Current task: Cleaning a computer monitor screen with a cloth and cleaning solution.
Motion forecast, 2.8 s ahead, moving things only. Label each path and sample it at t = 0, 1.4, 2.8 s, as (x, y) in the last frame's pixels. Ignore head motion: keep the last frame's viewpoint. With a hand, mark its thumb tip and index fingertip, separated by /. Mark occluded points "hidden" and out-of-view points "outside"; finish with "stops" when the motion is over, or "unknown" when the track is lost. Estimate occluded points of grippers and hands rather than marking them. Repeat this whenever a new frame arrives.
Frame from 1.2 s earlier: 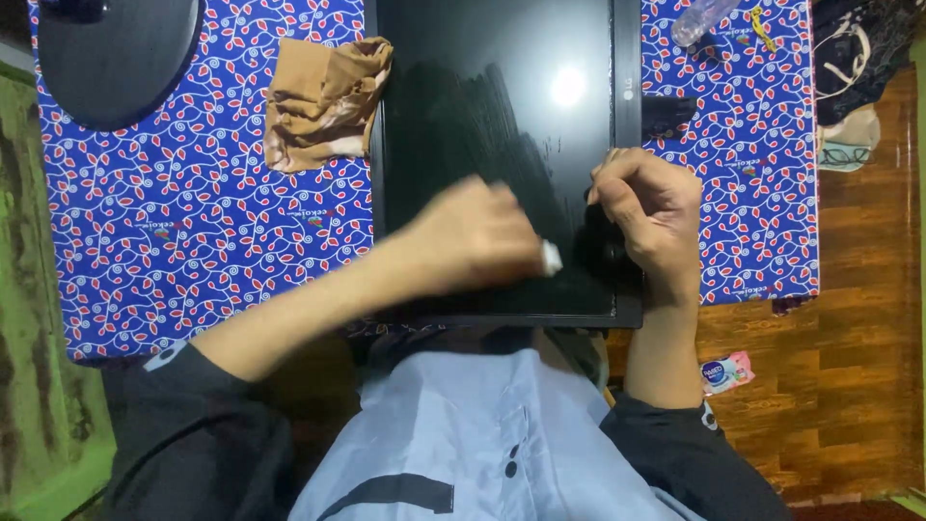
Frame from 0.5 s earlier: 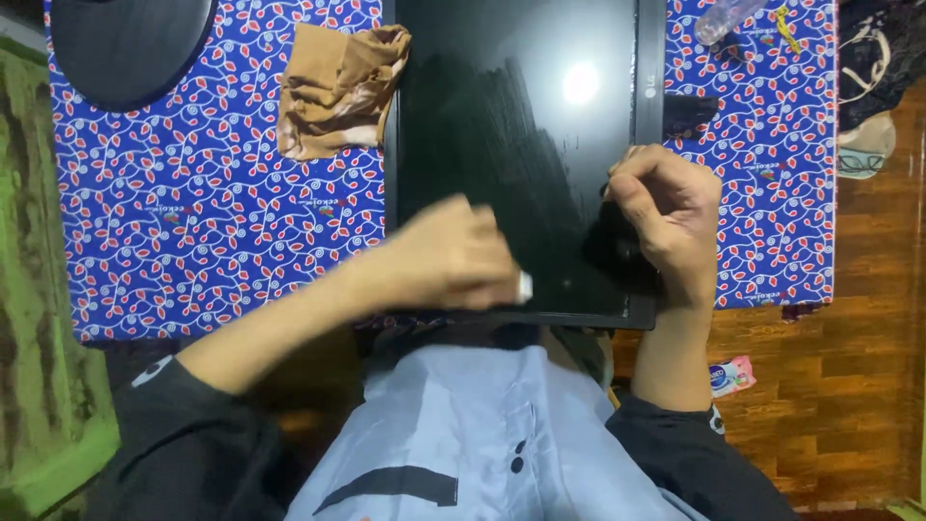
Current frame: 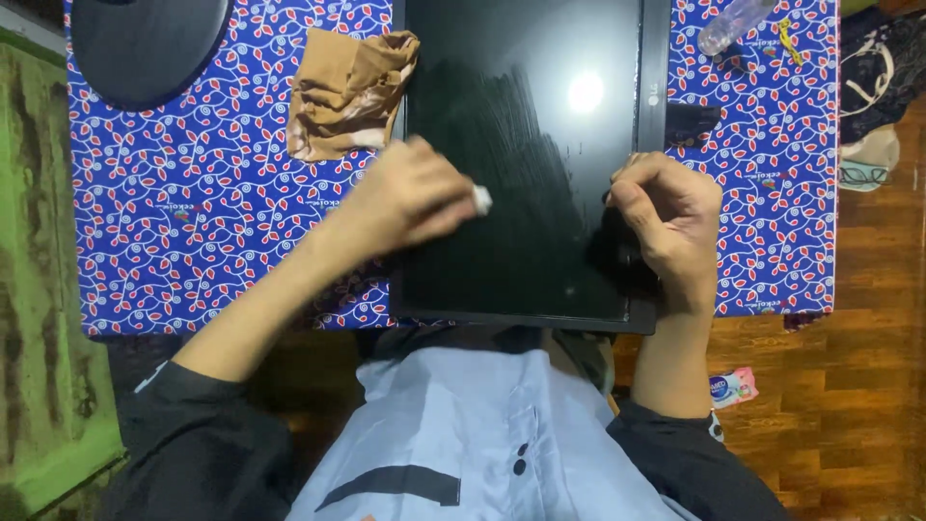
small white wipe: (480, 200) (481, 88) (533, 23)
left hand: (467, 232)/(465, 219) (472, 121)/(468, 105) (524, 62)/(515, 54)

